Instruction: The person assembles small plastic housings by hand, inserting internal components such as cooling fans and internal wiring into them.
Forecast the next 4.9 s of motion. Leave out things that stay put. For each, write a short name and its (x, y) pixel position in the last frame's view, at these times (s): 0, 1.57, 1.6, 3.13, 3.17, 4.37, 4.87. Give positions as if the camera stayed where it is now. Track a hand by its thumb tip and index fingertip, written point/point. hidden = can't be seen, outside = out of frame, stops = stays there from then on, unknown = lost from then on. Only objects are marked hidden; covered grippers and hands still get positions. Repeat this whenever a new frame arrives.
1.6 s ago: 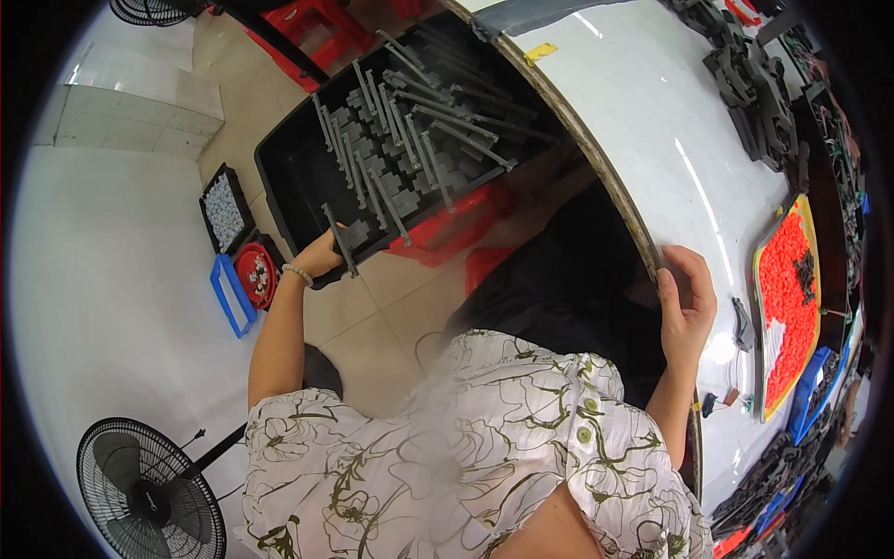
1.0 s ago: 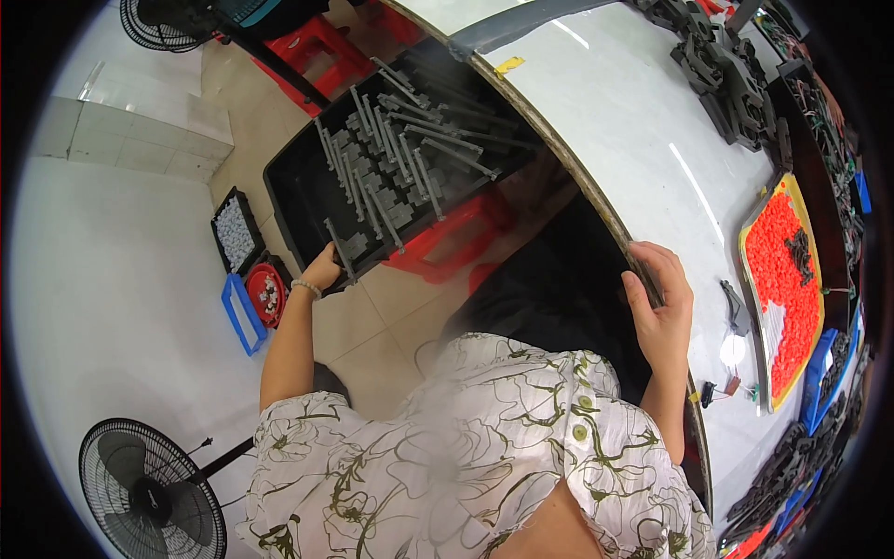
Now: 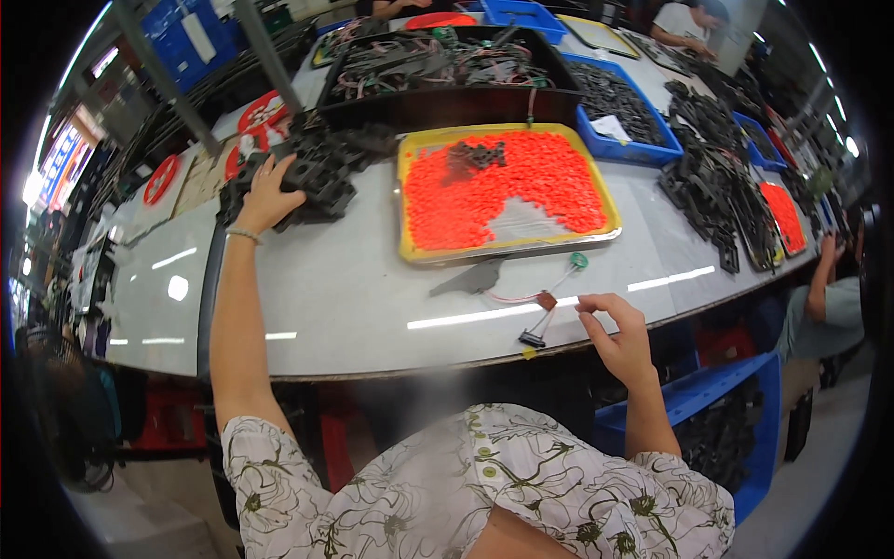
gray plastic housing with round opening: (286, 189) (415, 323) (418, 323) stops
gray fin-shaped part with wiring: (474, 279) (478, 286) (478, 284) (413, 318) (414, 316) (370, 274) (380, 270)
small gray button holder: hidden hidden hidden hidden hidden (498, 150) (523, 207)
left hand: (295, 193)/(286, 153) (436, 354)/(421, 290) (440, 354)/(423, 291) (463, 347)/(434, 282) (461, 346)/(431, 281) (391, 320)/(429, 273) (405, 322)/(441, 275)
right hand: (588, 315)/(586, 300) (510, 302)/(502, 276) (509, 300)/(501, 276) (582, 237)/(572, 221) (596, 223)/(591, 211) (499, 161)/(499, 152) (528, 210)/(532, 208)

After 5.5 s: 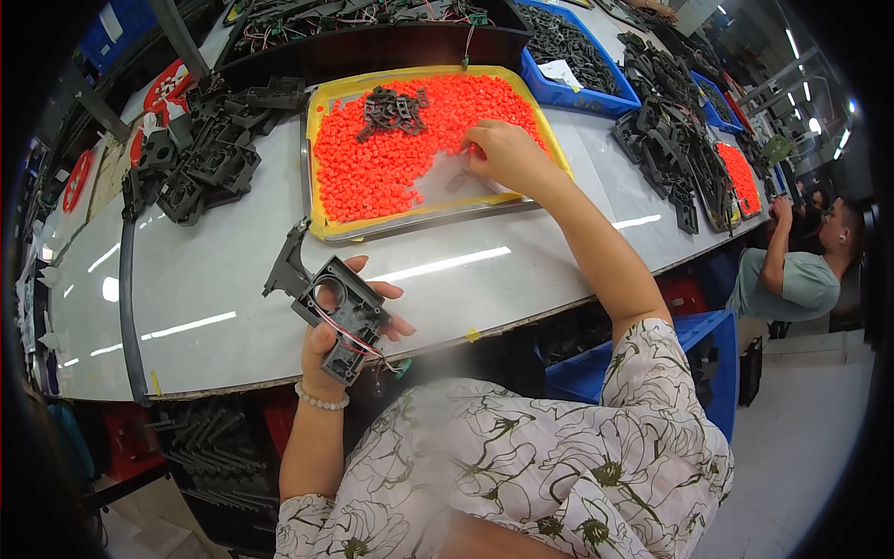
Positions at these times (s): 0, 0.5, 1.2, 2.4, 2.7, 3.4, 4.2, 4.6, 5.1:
gray plastic housing with round opening: (344, 316) (345, 316) (344, 316) (346, 316) (343, 314) (356, 296) stops
gray fin-shaped part with wiring: (288, 264) (290, 263) (289, 265) (290, 264) (286, 265) (309, 245) (314, 248) stops
small gray button holder: (457, 180) (457, 180) (457, 180) (453, 174) (445, 192) (441, 244) stops
small red button: hidden hidden (461, 175) (462, 173) hidden hidden (447, 244) stops
left hand: (320, 327)/(359, 256) (322, 327)/(360, 256) (321, 330)/(360, 256) (323, 327)/(360, 255) (327, 327)/(358, 256) (338, 276)/(365, 243) (344, 281)/(365, 245) unknown
right hand: (478, 158)/(473, 151) (466, 180)/(459, 171) (457, 153)/(451, 144) (469, 182)/(454, 172) (469, 197)/(447, 188) (464, 249)/(449, 239) (526, 211)/(524, 203) (497, 235)/(493, 219) (499, 233)/(499, 226)

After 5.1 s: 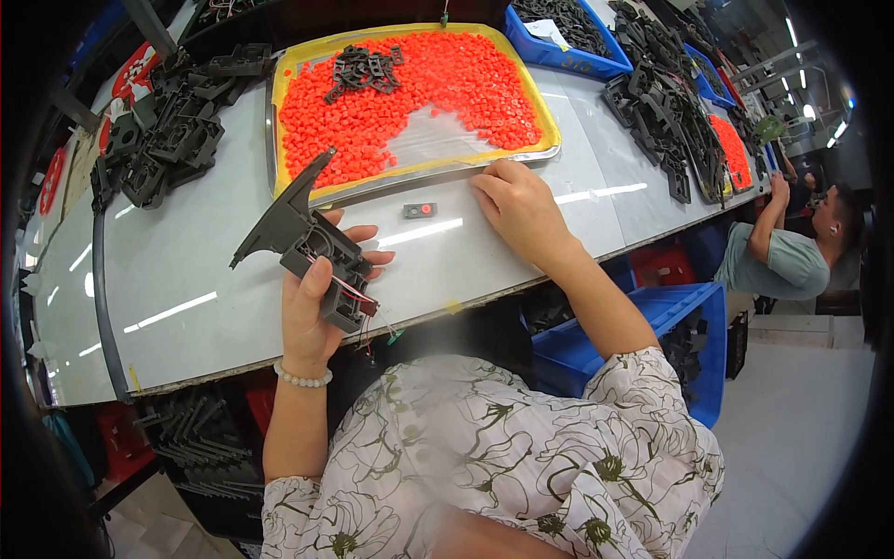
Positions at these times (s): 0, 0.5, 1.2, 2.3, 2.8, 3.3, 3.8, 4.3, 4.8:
gray plastic housing with round opening: (331, 271) (333, 270) hidden (332, 279) (325, 308) (337, 305) (334, 306) (326, 312) (303, 328)
gray fin-shaped part with wiring: (284, 218) (289, 215) hidden (284, 224) (280, 298) (326, 329) (315, 325) (263, 316) (206, 327)
small gray button holder: (419, 210) (417, 210) (424, 208) (425, 215) (378, 295) (376, 299) (373, 302) (371, 306) (345, 310)
small red button: (426, 208) hidden hidden (430, 216) hidden hidden hidden (377, 305) (349, 310)
small red button: hidden hidden (417, 208) (418, 217) hidden hidden hidden (367, 307) (342, 316)
right hand: (481, 196)/(482, 189) (429, 210)/(425, 205) (441, 218)/(430, 204) (441, 224)/(426, 210) (409, 306)/(389, 297) (411, 318)/(396, 307) (402, 320)/(392, 307) (392, 335)/(386, 299) (374, 359)/(366, 332)

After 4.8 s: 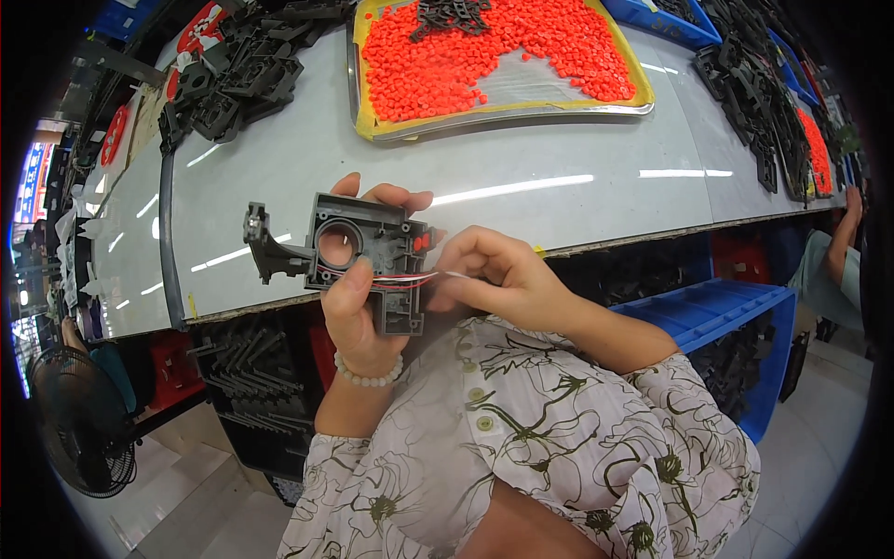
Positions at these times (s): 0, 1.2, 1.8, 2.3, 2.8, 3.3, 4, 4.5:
gray plastic housing with round opening: (373, 254) (385, 251) (387, 248) (392, 247) (396, 248) (389, 242) stops
gray fin-shaped part with wiring: (267, 246) (317, 243) (332, 254) (329, 238) (323, 208) (307, 201) (312, 219) (312, 219)
small gray button holder: (420, 242) (427, 247) (433, 241) (440, 244) hidden hidden hidden hidden
small red button: (425, 240) (433, 245) (438, 241) (446, 244) hidden hidden hidden hidden
small red button: (416, 245) (422, 247) (426, 243) (435, 245) hidden hidden hidden hidden
left hand: (352, 269)/(356, 175) (397, 261)/(376, 181) (415, 252)/(377, 180) (420, 253)/(391, 176) (404, 250)/(407, 185) (395, 243)/(397, 180) (404, 230)/(383, 166) (402, 229)/(383, 168)
right hand: (445, 299)/(440, 269) (483, 267)/(466, 240) (484, 261)/(466, 231) (493, 257)/(478, 239) (498, 229)/(490, 210) (486, 244)/(468, 221) (488, 226)/(472, 189) (482, 211)/(471, 196)

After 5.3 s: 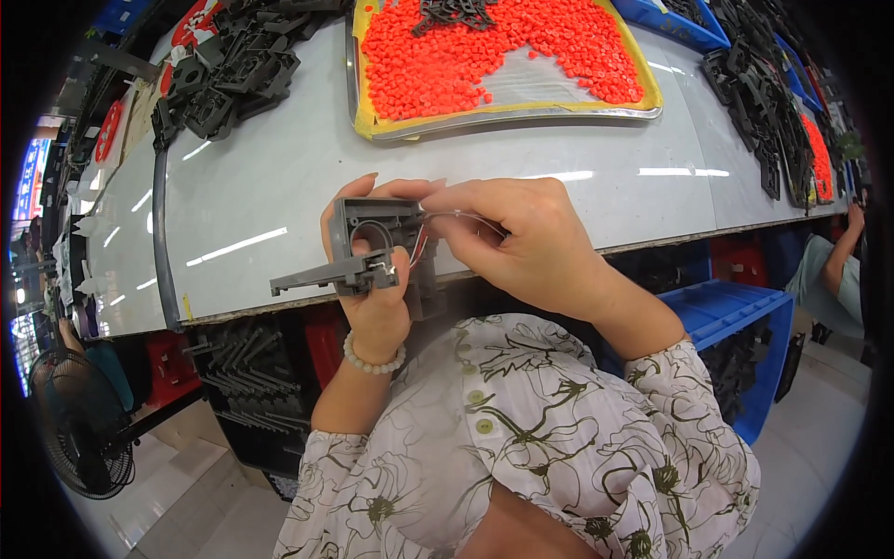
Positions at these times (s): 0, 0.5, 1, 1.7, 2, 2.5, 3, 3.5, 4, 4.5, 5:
gray plastic housing with round opening: (380, 243) (377, 245) (375, 248) (392, 284) (397, 278) (402, 277) (392, 272) (406, 276) (386, 263) (379, 242) (384, 230)
gray fin-shaped part with wiring: (342, 275) (349, 296) (352, 304) (393, 373) (400, 368) (408, 356) (393, 354) (407, 355) (372, 340) (338, 294) (342, 238)
left hand: (398, 247)/(366, 173) (393, 279)/(359, 175) (396, 293)/(357, 176) (441, 319)/(359, 244) (478, 357)/(382, 241) (471, 355)/(384, 228) (458, 335)/(379, 201) (475, 350)/(398, 211) (437, 342)/(369, 200) (403, 295)/(361, 173) (365, 300)/(396, 177)
right hand: (450, 224)/(443, 209) (448, 227)/(443, 216) (448, 227)/(443, 216) (440, 251)/(449, 209) (447, 244)/(454, 207) (456, 245)/(457, 201) (461, 270)/(456, 215) (460, 259)/(459, 228) (481, 260)/(474, 198) (463, 318)/(446, 298) (445, 276)/(414, 266)

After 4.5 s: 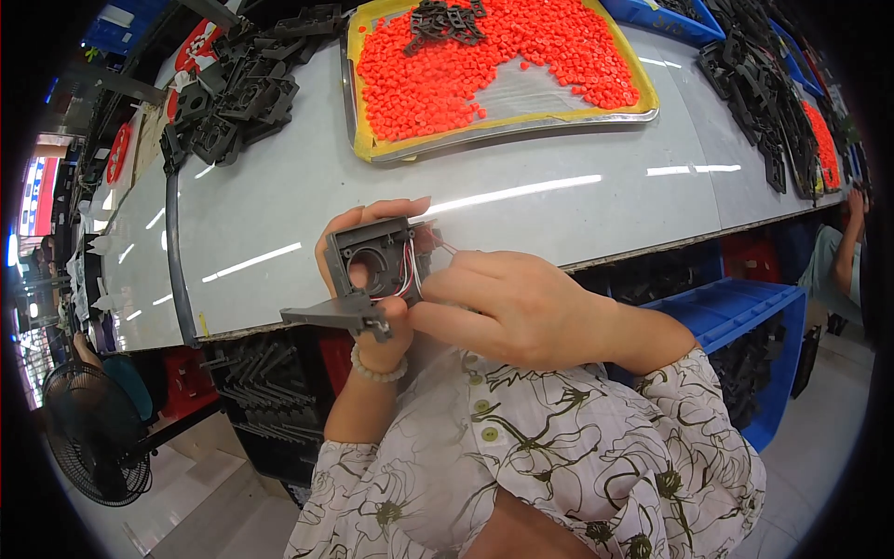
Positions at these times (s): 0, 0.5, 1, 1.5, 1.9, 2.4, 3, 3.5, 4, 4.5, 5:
gray plastic housing with round opening: (376, 266) (382, 253) (364, 252) (376, 241) (363, 239) (362, 238) (417, 273) (411, 253) (396, 233) (367, 237) hidden
gray fin-shaped part with wiring: (339, 314) (343, 262) (292, 236) (293, 210) (274, 214) (293, 222) (360, 221) (348, 221) (341, 224) (285, 251) hidden
left hand: (397, 315)/(358, 199) (364, 320)/(394, 199) (305, 279)/(362, 179) (300, 240)/(369, 169) (285, 240)/(353, 171) (306, 252)/(355, 167) (348, 266)/(446, 212) (389, 221)/(420, 184) (391, 216)/(397, 172) (345, 216)/(350, 166) unknown
right hand: (460, 333)/(442, 315) (442, 294)/(410, 286) (490, 336)/(465, 332) (455, 264)/(452, 257) (473, 250)/(468, 237) (477, 291)/(470, 288) (430, 256)/(406, 222) (426, 238)/(416, 216) (432, 267)/(435, 256) (493, 267)/(502, 239) (461, 256)/(461, 235)

